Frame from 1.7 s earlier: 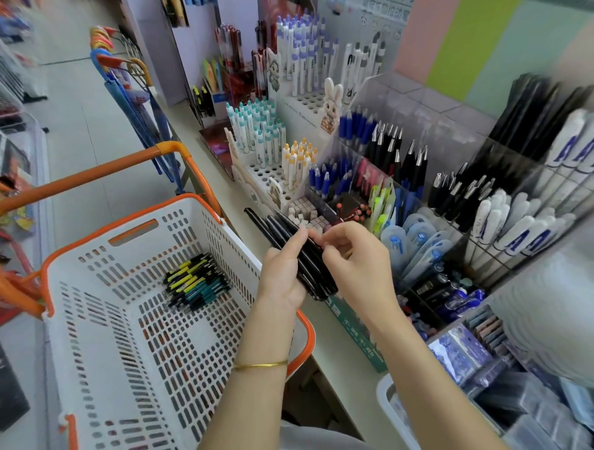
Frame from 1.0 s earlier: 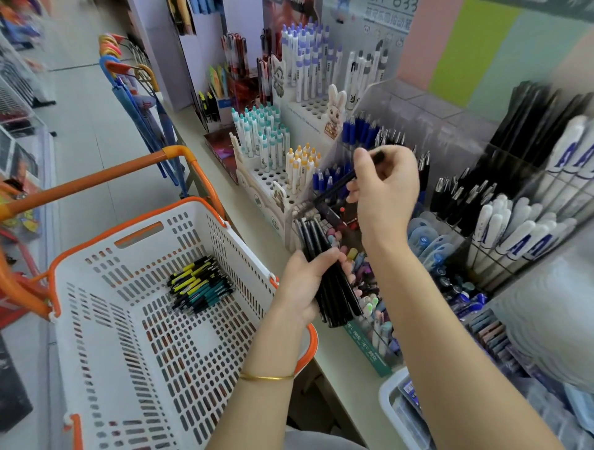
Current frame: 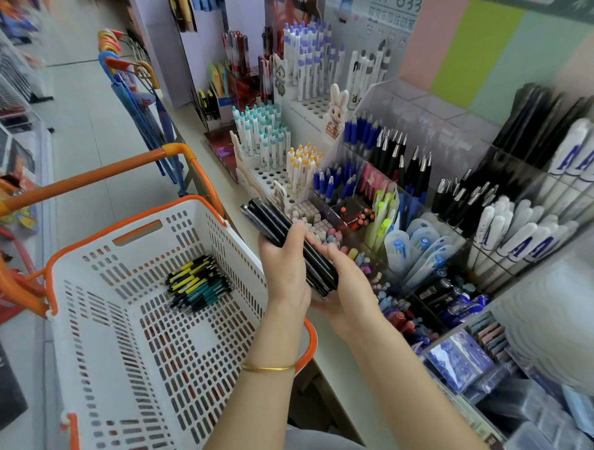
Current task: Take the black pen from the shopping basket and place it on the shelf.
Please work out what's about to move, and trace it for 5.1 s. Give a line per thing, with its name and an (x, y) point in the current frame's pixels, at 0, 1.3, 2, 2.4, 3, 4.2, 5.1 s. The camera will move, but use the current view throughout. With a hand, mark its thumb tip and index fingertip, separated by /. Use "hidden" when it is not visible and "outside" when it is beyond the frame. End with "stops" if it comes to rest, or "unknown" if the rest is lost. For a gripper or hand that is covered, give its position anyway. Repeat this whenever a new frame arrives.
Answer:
bunch of black pens: (291, 246) (317, 258) (299, 253) (297, 251) (312, 249) (319, 260) (302, 239)
left hand: (308, 223)/(294, 218) (344, 228)/(337, 234) (304, 222)/(320, 223) (305, 223)/(310, 232) (324, 244)/(322, 234) (338, 238)/(341, 237) (316, 218)/(313, 215)
right hand: (323, 244)/(307, 244) (320, 195)/(320, 188) (357, 200)/(363, 196) (327, 239)/(323, 230) (318, 193)/(290, 189) (383, 175)/(380, 159) (335, 228)/(329, 217)

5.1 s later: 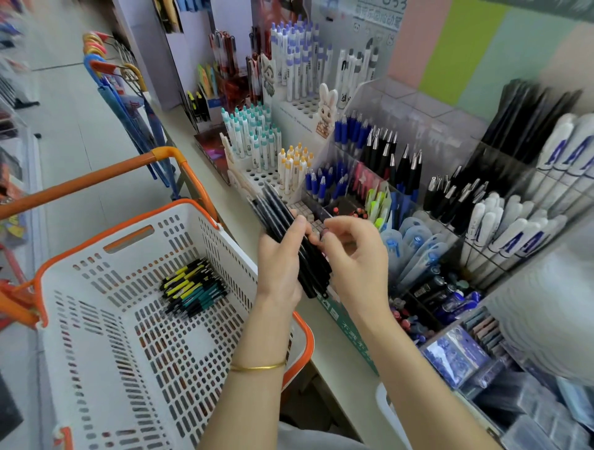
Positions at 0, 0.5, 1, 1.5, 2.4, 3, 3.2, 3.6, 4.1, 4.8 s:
bunch of black pens: (295, 241) (313, 271) (310, 274) (308, 275) (277, 226) (336, 234) (339, 232) (393, 224) (427, 174) (467, 138)
black pen: hidden hidden hidden hidden hidden hidden hidden hidden (554, 145) (543, 126)
left hand: (308, 219)/(305, 217) (336, 259)/(339, 253) (335, 265)/(337, 261) (340, 271)/(340, 260) (294, 209)/(287, 207) (355, 250)/(352, 232) (361, 248)/(355, 232) (421, 224)/(420, 220) (459, 163)/(457, 169) (500, 130)/(494, 124)
right hand: (328, 229)/(321, 218) (304, 199)/(305, 213) (308, 207)/(306, 215) (340, 151)/(334, 163) (326, 240)/(311, 237) (366, 231)/(341, 227) (346, 226)/(329, 225) (442, 219)/(426, 206) outside (574, 70)/(570, 68)

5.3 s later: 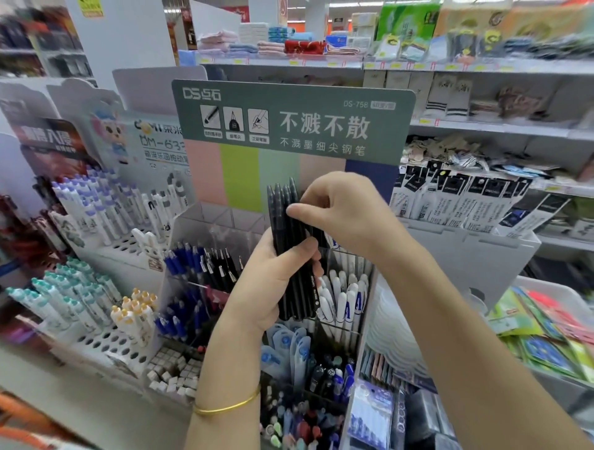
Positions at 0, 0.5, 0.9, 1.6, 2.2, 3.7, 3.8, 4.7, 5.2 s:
bunch of black pens: (293, 249) (272, 256) (281, 252) (293, 251) (272, 249) (272, 250) (275, 250) (254, 249) (271, 249)
black pen: hidden (328, 190) (316, 220) hidden hidden hidden hidden hidden hidden
black pen: hidden hidden hidden hidden hidden (319, 206) (317, 219) hidden hidden
black pen: hidden hidden hidden hidden hidden hidden hidden (332, 183) (313, 224)
left hand: (317, 240)/(311, 234) (288, 242)/(281, 239) (299, 238)/(293, 235) (314, 236)/(314, 229) (289, 229)/(285, 230) (286, 231)/(282, 233) (289, 231)/(285, 234) (265, 225)/(264, 228) (285, 226)/(278, 230)
right hand: (287, 202)/(303, 214) (338, 150)/(339, 150) (316, 209)/(327, 209) (294, 187)/(303, 195) (315, 167)/(322, 165) (313, 173)/(324, 169) (312, 192)/(328, 190) (357, 129)/(350, 145) (312, 201)/(323, 195)

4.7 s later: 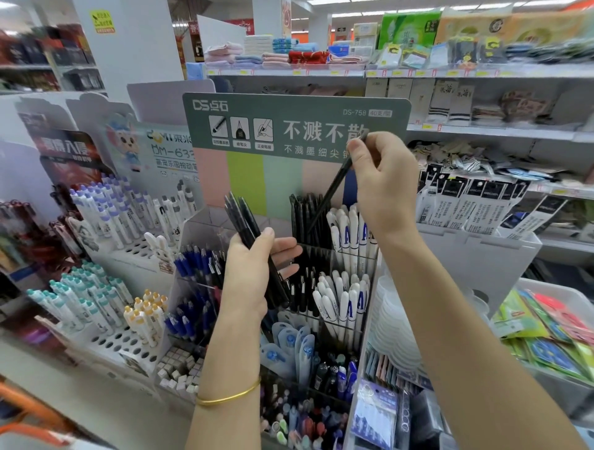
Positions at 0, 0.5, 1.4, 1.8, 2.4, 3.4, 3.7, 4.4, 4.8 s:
bunch of black pens: (259, 251) (275, 250) (273, 249) (278, 248) (273, 245) (287, 239) (287, 236) (268, 238) (278, 238)
black pen: (332, 187) (315, 226) hidden hidden hidden hidden hidden hidden hidden
black pen: hidden hidden hidden hidden hidden (302, 234) (303, 229) (318, 216) (320, 224)
left hand: (269, 228)/(269, 230) (288, 228)/(282, 233) (282, 227)/(284, 231) (289, 227)/(300, 225) (282, 225)/(293, 223) (300, 221)/(316, 222) (300, 217)/(316, 217) (282, 219)/(283, 232) (294, 222)/(307, 233)
right hand: (355, 136)/(349, 151) (314, 204)/(325, 199) (334, 149)/(338, 160) (317, 183)/(324, 187) (318, 172)/(328, 178) (296, 184)/(302, 195) (297, 189)/(301, 194) (317, 194)/(322, 196) (318, 207)/(321, 208)

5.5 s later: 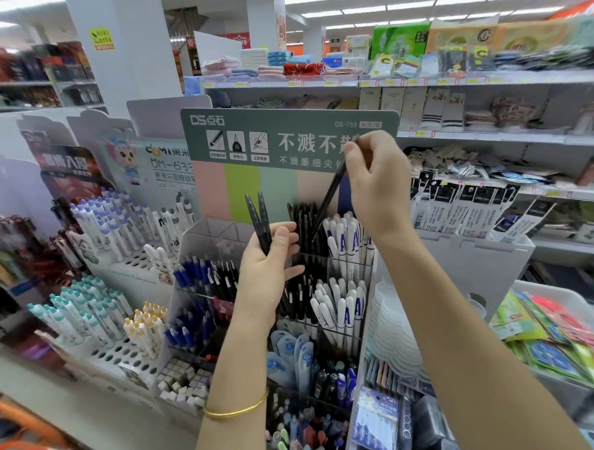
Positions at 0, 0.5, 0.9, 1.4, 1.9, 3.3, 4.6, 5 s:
bunch of black pens: (266, 247) (279, 246) (281, 245) (282, 245) (282, 246) (276, 243) hidden hidden
black pen: (330, 190) (323, 200) (323, 208) (316, 221) (319, 224) hidden hidden hidden
black pen: hidden hidden hidden hidden hidden hidden (323, 211) (326, 199)
black pen: hidden hidden hidden hidden hidden hidden (263, 234) (280, 219)
left hand: (282, 228)/(297, 225) (295, 240)/(278, 231) (292, 245)/(287, 240) (294, 235)/(291, 238) (294, 236)/(291, 242) (286, 230)/(285, 235) (273, 224)/(282, 216) (288, 206)/(293, 205)
right hand: (349, 142)/(346, 152) (327, 158)/(329, 165) (326, 165)/(322, 167) (319, 206)/(323, 209) (315, 191)/(319, 194) (312, 196)/(319, 201) (319, 167)/(328, 179) (326, 160)/(334, 174)

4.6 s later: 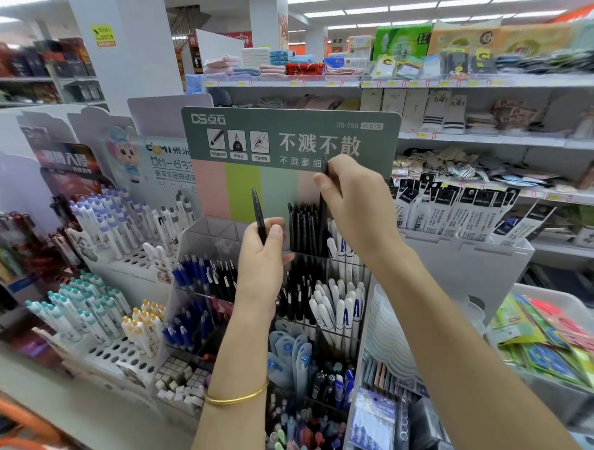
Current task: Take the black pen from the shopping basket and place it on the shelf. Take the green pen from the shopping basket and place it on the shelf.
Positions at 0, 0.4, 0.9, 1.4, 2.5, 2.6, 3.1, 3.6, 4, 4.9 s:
black pen: (323, 212) (326, 200) (338, 196) (334, 208) (327, 202) (325, 207) (322, 226) hidden hidden hidden
black pen: (263, 234) (280, 219) (280, 218) (271, 210) (281, 217) (279, 217) (276, 216) (288, 210) (312, 210) (318, 229)
left hand: (272, 224)/(282, 216) (288, 207)/(293, 205) (296, 203)/(299, 200) (285, 199)/(293, 192) (295, 211)/(305, 214) (292, 210)/(302, 214) (288, 209)/(296, 215) (294, 223)/(299, 217) (284, 229)/(294, 213) (302, 219)/(312, 194)
right hand: (320, 168)/(329, 180) (327, 160)/(335, 175) (341, 152)/(347, 172) (333, 164)/(331, 183) (330, 151)/(337, 170) (324, 159)/(332, 173) (314, 196)/(329, 196) (299, 177)/(303, 190) (316, 171)/(322, 184) (330, 215)/(328, 216)

